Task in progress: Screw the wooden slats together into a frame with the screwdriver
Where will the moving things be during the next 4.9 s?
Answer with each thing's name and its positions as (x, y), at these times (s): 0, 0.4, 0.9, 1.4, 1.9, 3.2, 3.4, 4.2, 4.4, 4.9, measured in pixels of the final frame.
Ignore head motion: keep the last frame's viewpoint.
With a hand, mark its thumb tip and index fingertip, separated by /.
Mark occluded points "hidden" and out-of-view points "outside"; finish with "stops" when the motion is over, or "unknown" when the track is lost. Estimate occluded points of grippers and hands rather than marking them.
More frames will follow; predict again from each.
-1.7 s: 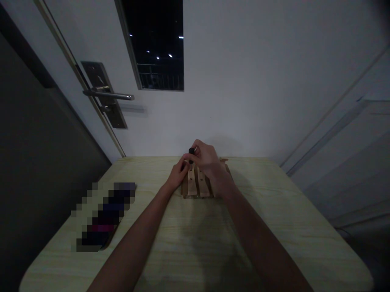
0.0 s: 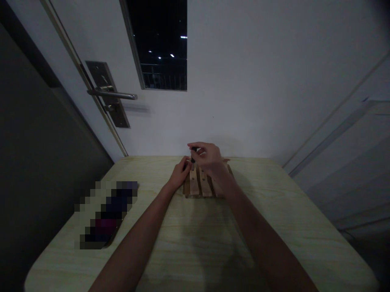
right hand: (192, 152)/(187, 147) (193, 152)/(190, 147) (193, 154)/(190, 147) (193, 155)/(190, 148) (193, 154)/(190, 148) (193, 154)/(187, 145) (192, 153)/(187, 146) (189, 154)/(194, 154) (189, 154)/(194, 151) (193, 155)/(186, 145)

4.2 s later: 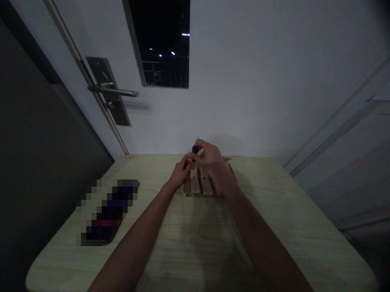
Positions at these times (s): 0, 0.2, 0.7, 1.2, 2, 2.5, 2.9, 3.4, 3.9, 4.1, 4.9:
right hand: (190, 153)/(195, 152) (190, 153)/(195, 150) (194, 154)/(187, 144) (190, 153)/(191, 149) (196, 152)/(192, 146) (198, 151)/(192, 142) (197, 151)/(193, 144) (194, 151)/(196, 148) (193, 152)/(195, 149) (194, 152)/(192, 147) (197, 150)/(191, 147)

